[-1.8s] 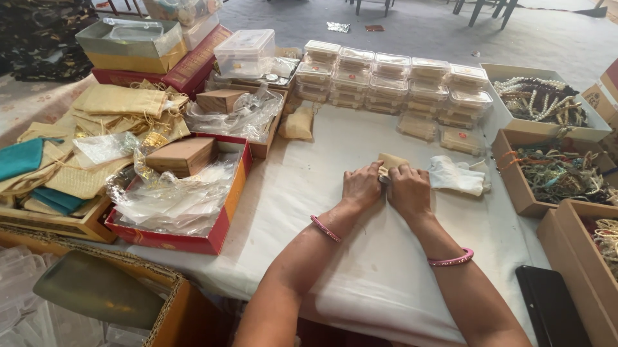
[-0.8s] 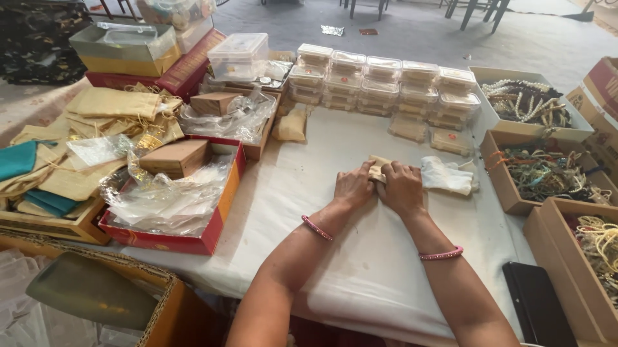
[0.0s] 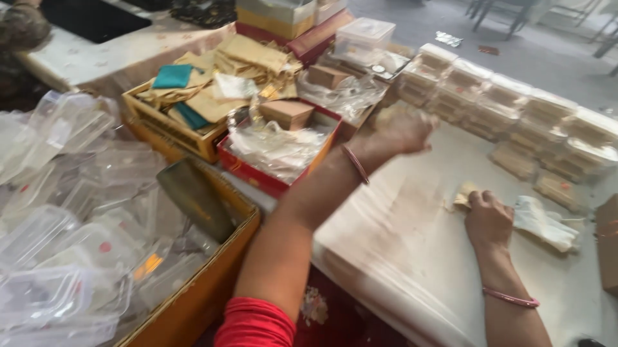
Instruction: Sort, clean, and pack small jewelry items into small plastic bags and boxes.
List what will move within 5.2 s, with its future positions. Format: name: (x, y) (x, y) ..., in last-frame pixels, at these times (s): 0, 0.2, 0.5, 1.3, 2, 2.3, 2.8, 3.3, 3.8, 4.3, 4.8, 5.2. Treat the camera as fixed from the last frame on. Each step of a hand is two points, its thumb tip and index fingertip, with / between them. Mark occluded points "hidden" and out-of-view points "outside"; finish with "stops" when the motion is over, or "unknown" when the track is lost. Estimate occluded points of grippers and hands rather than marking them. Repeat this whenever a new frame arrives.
small beige drawstring pouch: (467, 197) (472, 191) (468, 200) (482, 205) (526, 195) stops
clear plastic hinged box: hidden hidden hidden (149, 89) (458, 180) (463, 181) (469, 159) (456, 171) (460, 176) (468, 176) (460, 182) (464, 172)
white wiping cloth: (545, 225) (545, 225) (545, 225) (545, 225) (535, 204) (536, 203) (565, 177) (497, 166) (499, 167) (500, 164) (488, 168) (461, 171)
left hand: (429, 150)/(430, 125) (360, 101)/(359, 82) (161, 123)/(150, 94) (160, 80)/(150, 79) (463, 185)/(463, 174) (463, 207)/(469, 176) (475, 181)/(477, 147) (451, 155)/(468, 162) (456, 161)/(478, 173) (471, 175)/(476, 167) (457, 200)/(465, 182) (451, 160)/(470, 167)
right hand: (466, 203)/(475, 197) (467, 200)/(473, 195) (477, 206)/(475, 194) (480, 204)/(477, 194) (527, 208)/(542, 196) (523, 210)/(546, 193) (549, 200)/(562, 176) (470, 179)/(478, 161) (461, 185)/(474, 164) (481, 184)/(487, 161) (477, 191)/(469, 171) (456, 193)/(451, 172)

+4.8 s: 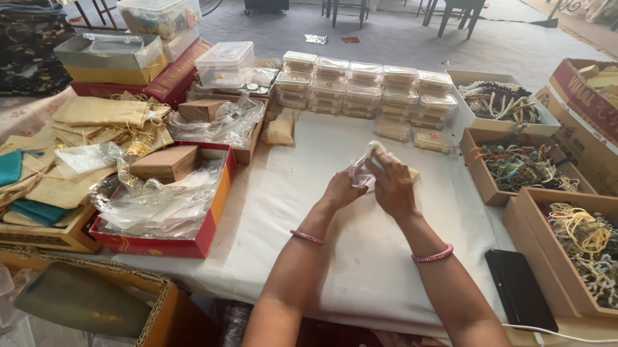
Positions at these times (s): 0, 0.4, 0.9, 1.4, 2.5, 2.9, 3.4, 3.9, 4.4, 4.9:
clear plastic hinged box: (363, 172) (362, 164) (361, 171) (359, 162) (345, 156) (348, 157) (361, 158) (333, 155) (354, 158) (323, 152)
white wiping cloth: (378, 155) (358, 166) (379, 163) (369, 169) (360, 171) (360, 171) (381, 177) (340, 171) (380, 155) (346, 174)
left hand: (368, 189)/(367, 170) (346, 158)/(365, 156) (347, 156)/(362, 157) (363, 165)/(359, 152) (326, 149)/(341, 142) (337, 151)/(349, 145) (368, 170)/(373, 162) (328, 156)/(341, 142) (354, 160)/(364, 147) (319, 153)/(324, 134)
right hand: (378, 177)/(365, 163) (362, 186)/(351, 169) (376, 180)/(369, 171) (374, 183)/(370, 164) (363, 186)/(354, 173) (366, 190)/(358, 172) (383, 177)/(380, 159) (347, 194)/(334, 180) (368, 172)/(385, 143) (364, 175)/(350, 162)

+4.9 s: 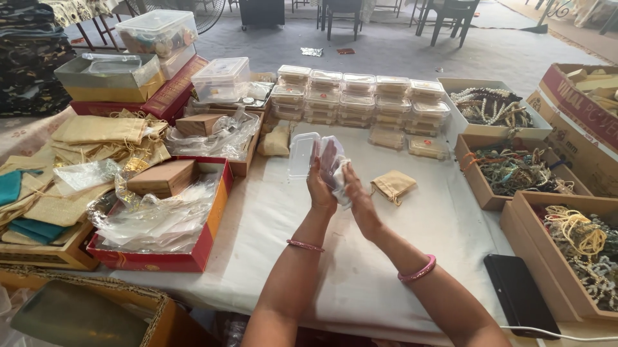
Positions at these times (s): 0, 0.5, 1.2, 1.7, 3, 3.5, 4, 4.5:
clear plastic hinged box: (318, 158) (331, 159) (347, 155) (374, 166) (357, 173) (358, 172) (360, 178) (360, 182)
white wiping cloth: (341, 179) (337, 172) (371, 154) (389, 163) (366, 162) (370, 170) (359, 176) (374, 178)
left hand: (314, 159)/(319, 140) (314, 154)/(336, 144) (341, 156)/(342, 141) (367, 170)/(351, 152) (343, 159)/(357, 147) (340, 159)/(365, 158) (342, 158)/(370, 168) (343, 160)/(358, 154)
right hand: (358, 180)/(345, 167) (339, 204)/(333, 180) (357, 189)/(366, 156) (389, 165)/(389, 164) (359, 182)/(362, 159) (360, 183)/(354, 168) (352, 186)/(350, 177) (372, 177)/(371, 164)

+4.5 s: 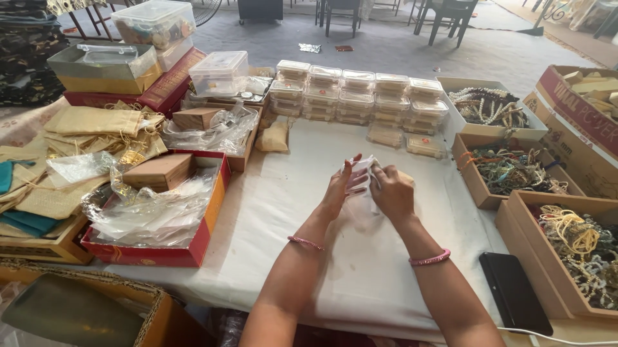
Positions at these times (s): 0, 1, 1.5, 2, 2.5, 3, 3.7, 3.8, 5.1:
white wiping cloth: (375, 179) (372, 170) (362, 173) (372, 169) (361, 172) (369, 183) (373, 176) (371, 172) (375, 179)
right hand: (373, 178)/(372, 165) (371, 180)/(371, 171) (354, 188)/(349, 174) (365, 180)/(367, 166) (350, 194)/(342, 177) (367, 189)/(369, 177) (369, 186)/(366, 173) (370, 181)/(370, 168) (365, 190)/(366, 178)

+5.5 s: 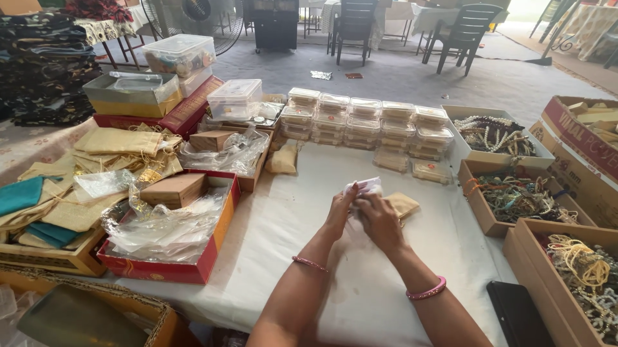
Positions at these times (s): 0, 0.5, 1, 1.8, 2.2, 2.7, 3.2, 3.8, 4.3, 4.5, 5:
small beige drawstring pouch: (402, 205) (402, 205) (402, 205) (402, 205) (402, 205) (395, 205) (390, 205) (376, 204) (364, 203) (367, 207) (368, 210)
clear plastic hinged box: (362, 197) (344, 190) (376, 183) (368, 196) (367, 189) (367, 190) (342, 185) (348, 186) stops
white wiping cloth: (365, 195) (355, 203) (360, 200) (357, 213) (359, 197) (401, 182) (435, 203) (429, 206) stops
left hand: (351, 184)/(365, 186) (329, 177)/(343, 176) (351, 185)/(361, 176) (350, 188)/(366, 179) (346, 190)/(357, 172) (347, 188)/(347, 181) (335, 194)/(331, 188) (371, 195)/(364, 182) (360, 191)/(353, 191) (364, 197)/(356, 195) (367, 197)/(359, 194)
right hand: (357, 214)/(353, 204) (339, 239)/(343, 224) (361, 202)/(360, 196) (346, 221)/(350, 212) (359, 206)/(358, 192) (382, 201)/(383, 198) (385, 209)/(395, 193) (392, 193)/(385, 190) (377, 195)/(381, 192) (378, 197)/(378, 195) (372, 200)/(384, 193)

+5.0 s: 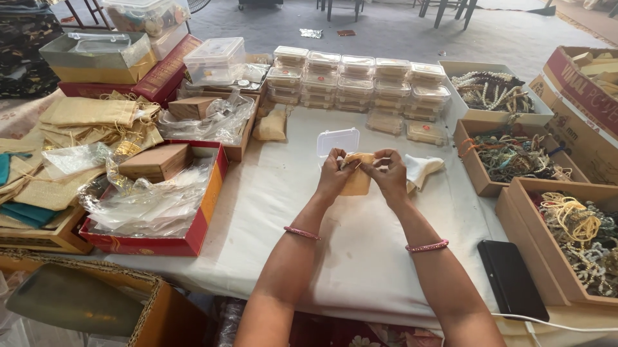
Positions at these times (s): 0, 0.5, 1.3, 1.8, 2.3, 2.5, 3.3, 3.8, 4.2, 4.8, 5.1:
small beige drawstring pouch: (357, 175) (360, 179) (361, 184) (364, 187) (365, 179) (365, 179) (352, 164) (357, 162) (359, 157) (355, 167) (352, 171)
clear plastic hinged box: (337, 149) (337, 149) (337, 149) (337, 149) (337, 149) (337, 149) (349, 159) stops
left hand: (357, 161)/(349, 158) (364, 167)/(359, 162) (354, 178)/(356, 170) (363, 188)/(362, 177) (361, 177)/(359, 172) (361, 174)/(359, 169) (338, 171)/(338, 156) (348, 172)/(350, 164) (349, 167)/(347, 160) (347, 167)/(347, 162) (345, 171)/(347, 168)
right hand: (363, 165)/(375, 156) (366, 170)/(369, 164) (373, 181)/(364, 174) (369, 179)/(371, 180) (370, 169)/(367, 173) (369, 169)/(366, 173) (359, 171)/(362, 162) (361, 171)/(363, 165) (367, 168)/(361, 162) (357, 177)/(358, 170) (354, 184)/(351, 177)

